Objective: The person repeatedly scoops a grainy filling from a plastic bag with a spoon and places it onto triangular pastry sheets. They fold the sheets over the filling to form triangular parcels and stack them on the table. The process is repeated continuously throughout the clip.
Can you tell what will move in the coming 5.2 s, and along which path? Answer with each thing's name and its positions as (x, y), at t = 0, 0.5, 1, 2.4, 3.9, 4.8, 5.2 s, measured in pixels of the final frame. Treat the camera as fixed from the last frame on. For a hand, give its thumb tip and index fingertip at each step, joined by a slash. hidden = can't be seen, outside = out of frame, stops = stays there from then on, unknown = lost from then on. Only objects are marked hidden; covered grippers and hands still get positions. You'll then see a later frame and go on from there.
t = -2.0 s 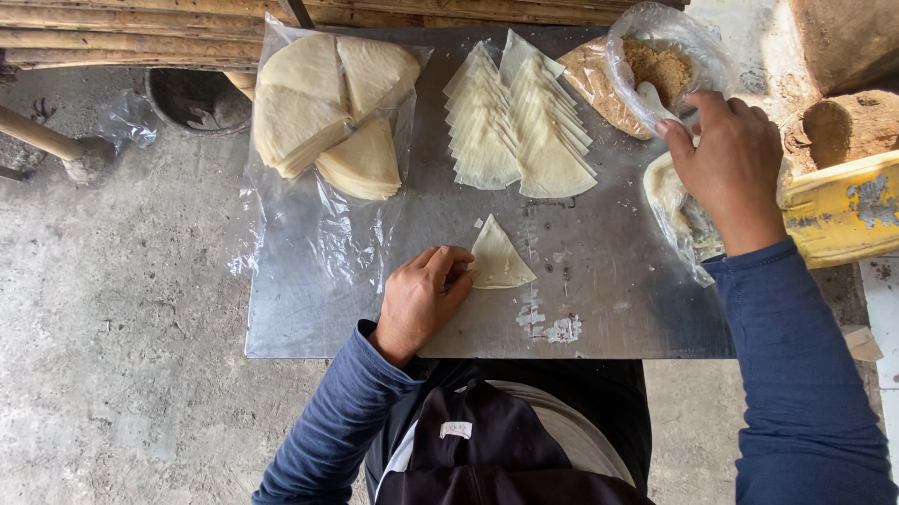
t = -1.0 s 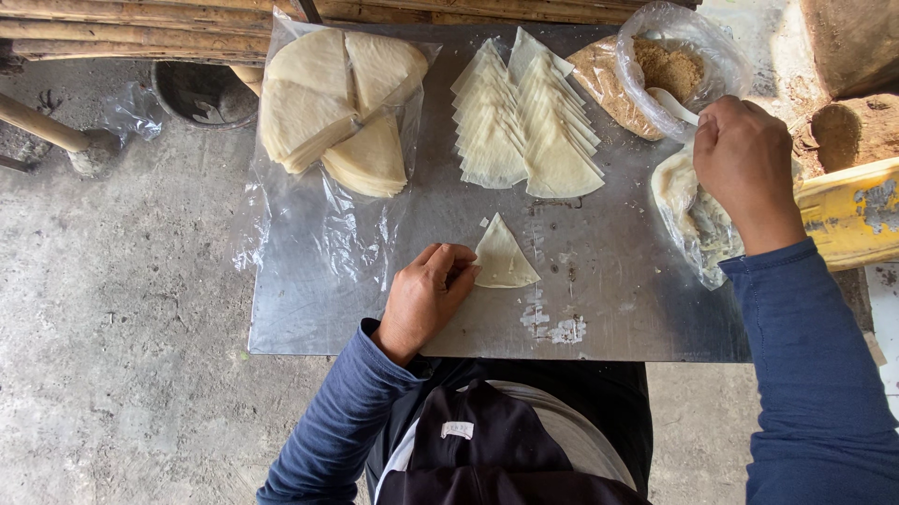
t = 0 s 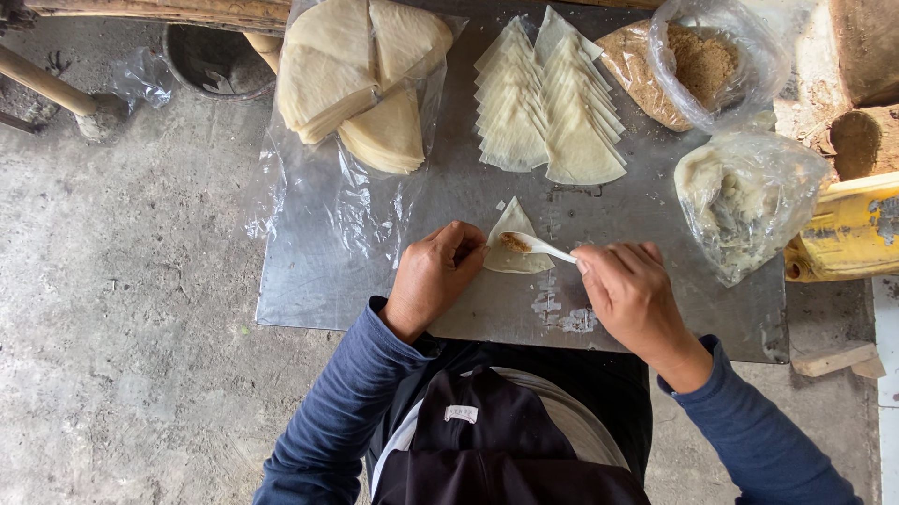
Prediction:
white plastic spoon: (538, 247) (532, 252) (753, 68) (700, 100) stops
left hand: (481, 250)/(474, 241) (481, 247)/(474, 241) (481, 248)/(478, 239) (496, 268)/(497, 253) (502, 246)/(495, 235) stops
right hand: (581, 265)/(578, 255) (577, 277)/(571, 263) (794, 122)/(789, 114) (528, 262)/(521, 243) (527, 251)/(524, 238) (513, 251)/(517, 241) (515, 255)/(517, 242)

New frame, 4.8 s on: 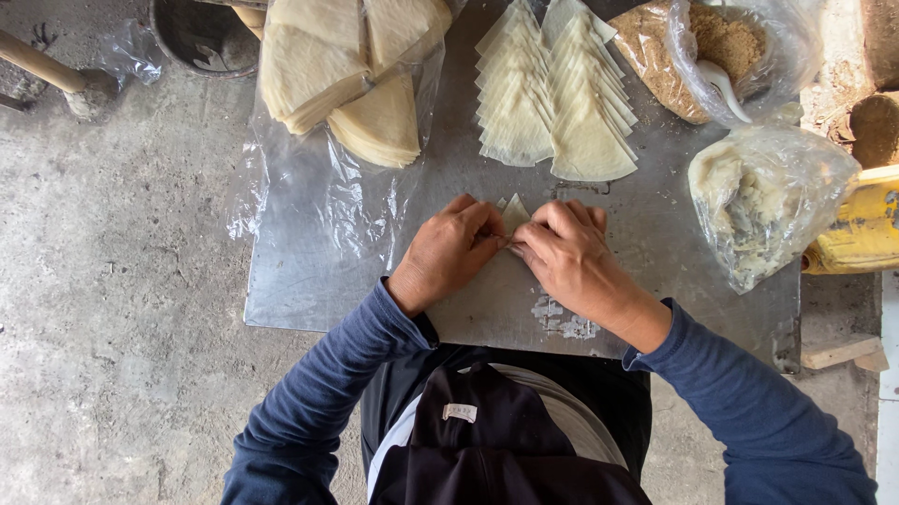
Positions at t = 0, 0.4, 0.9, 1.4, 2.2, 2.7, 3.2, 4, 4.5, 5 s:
triangular pastry sheet: (514, 227) (515, 227) (517, 224) (518, 218) (508, 195) (517, 198) (565, 353) hidden hidden hidden
triangular pastry sheet: hidden hidden hidden hidden hidden hidden (592, 151) (592, 151) (586, 144) (542, 206)
left hand: (499, 242)/(494, 230) (504, 242)/(498, 234) (507, 238)/(500, 228) (510, 232)/(502, 220) (484, 217)/(498, 184) (494, 202)/(493, 177) (491, 154)/(468, 144) (541, 209)/(548, 179) (544, 199)/(544, 169) (527, 212)/(514, 195)
right hand: (515, 252)/(519, 242) (516, 255)/(519, 242) (524, 243)/(523, 229) (526, 235)/(524, 219) (509, 227)/(516, 177) (526, 206)/(530, 193) (573, 363)/(576, 354) (603, 224)/(604, 198) (612, 147)/(614, 145) (546, 249)/(533, 235)

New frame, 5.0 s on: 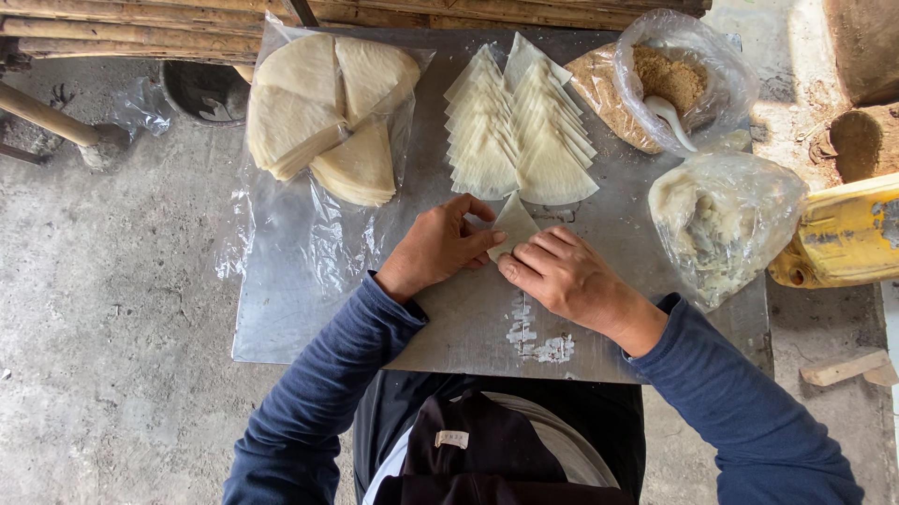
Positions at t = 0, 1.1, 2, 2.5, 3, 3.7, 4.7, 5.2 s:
white plastic spoon: (670, 119) (674, 112) (578, 199) (526, 235) (534, 236) (683, 92) (674, 127) (674, 127)
left hand: (498, 238)/(488, 223) (491, 245)/(482, 225) (482, 246)/(476, 229) (477, 246)/(470, 234) (475, 245)/(469, 234) (478, 233)/(477, 224) (488, 254)/(481, 238) (495, 249)/(488, 234)
right hand: (520, 272)/(505, 260) (697, 135)/(694, 128) (627, 208)/(618, 205) (573, 253)/(564, 243) (580, 244)/(576, 239) (717, 132)/(718, 116) (542, 275)/(532, 261) (521, 258)/(514, 245)

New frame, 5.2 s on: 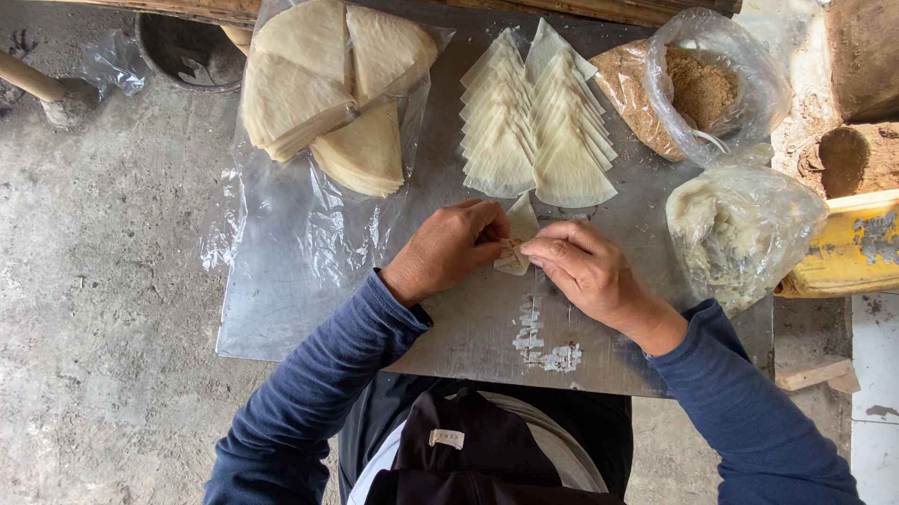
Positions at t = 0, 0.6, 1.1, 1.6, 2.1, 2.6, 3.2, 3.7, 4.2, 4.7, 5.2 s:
left hand: (507, 249)/(500, 233) (509, 256)/(511, 245) (508, 269)/(511, 251) (513, 263)/(515, 249) (510, 248)/(505, 240) (508, 252)/(507, 241) (514, 250)/(507, 233) (511, 240)/(504, 228) (510, 237)/(501, 223) (507, 223)/(502, 217) (512, 229)/(505, 217)
right hand: (533, 260)/(529, 246) (535, 272)/(525, 261) (534, 278)/(526, 258) (538, 267)/(525, 254) (533, 251)/(533, 235) (520, 267)/(525, 254) (523, 259)/(525, 248) (519, 255)/(523, 243) (520, 250)/(522, 240) (525, 239)/(527, 225) (526, 236)/(527, 223)

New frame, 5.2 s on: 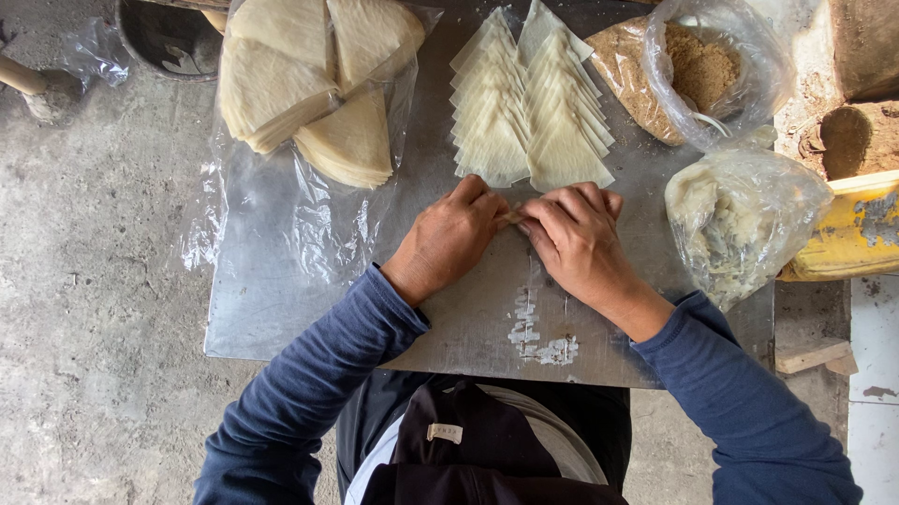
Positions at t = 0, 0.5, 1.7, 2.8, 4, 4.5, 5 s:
triangular pastry sheet: hidden hidden (569, 166) (563, 163) (581, 162) (515, 223) (521, 240)
left hand: (506, 223)/(499, 210) (496, 236)/(502, 212) (463, 176)/(449, 167) (490, 199)/(487, 187) (503, 207)/(503, 198) (505, 225)/(497, 208) (495, 250)/(497, 216)
right hand: (521, 230)/(522, 215) (512, 257)/(516, 203) (527, 370)/(524, 355) (558, 205)/(559, 185) (597, 163)/(601, 163) (503, 264)/(506, 249) (581, 186)/(564, 174)

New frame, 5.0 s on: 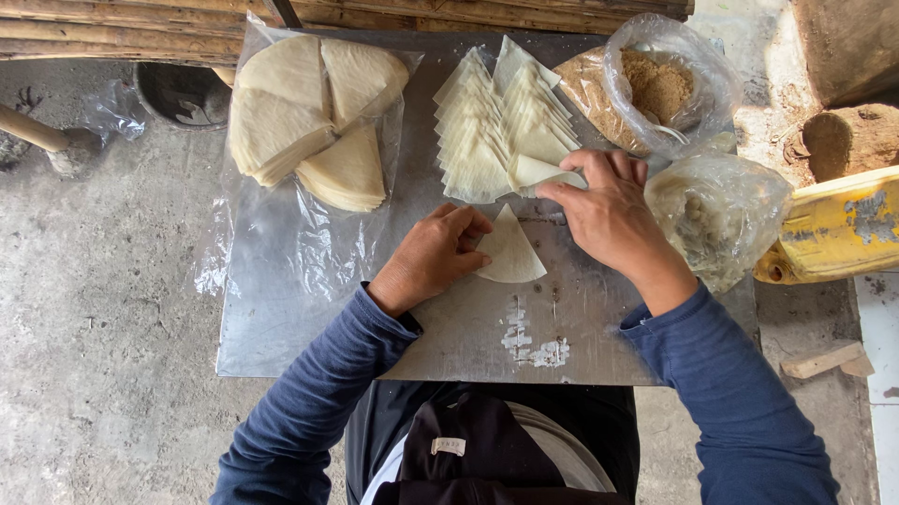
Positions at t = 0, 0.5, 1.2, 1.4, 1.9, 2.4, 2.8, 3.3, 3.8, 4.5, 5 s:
white plastic spoon: (664, 130) (664, 130) (663, 124) (679, 107) (679, 92) (679, 111) (702, 108) (541, 242) (515, 251) (624, 201) (654, 116)
left hand: (485, 261)/(485, 230) (482, 260)/(485, 229) (478, 261)/(477, 235) (475, 254)/(472, 229) (479, 256)/(469, 246) (478, 251)/(468, 239) (482, 262)/(465, 253) (479, 258)/(468, 248) (475, 252)/(462, 247) (454, 256)/(451, 244) (470, 257)/(461, 248)
right hand: (563, 199)/(546, 189) (566, 179)/(549, 156) (677, 137)/(680, 132) (704, 136)/(701, 125) (710, 135)/(701, 117) (717, 126)/(705, 119) (753, 130)/(742, 117) (588, 243)/(579, 237) (558, 275)/(549, 266) (684, 224)/(676, 221) (650, 165)/(653, 130)

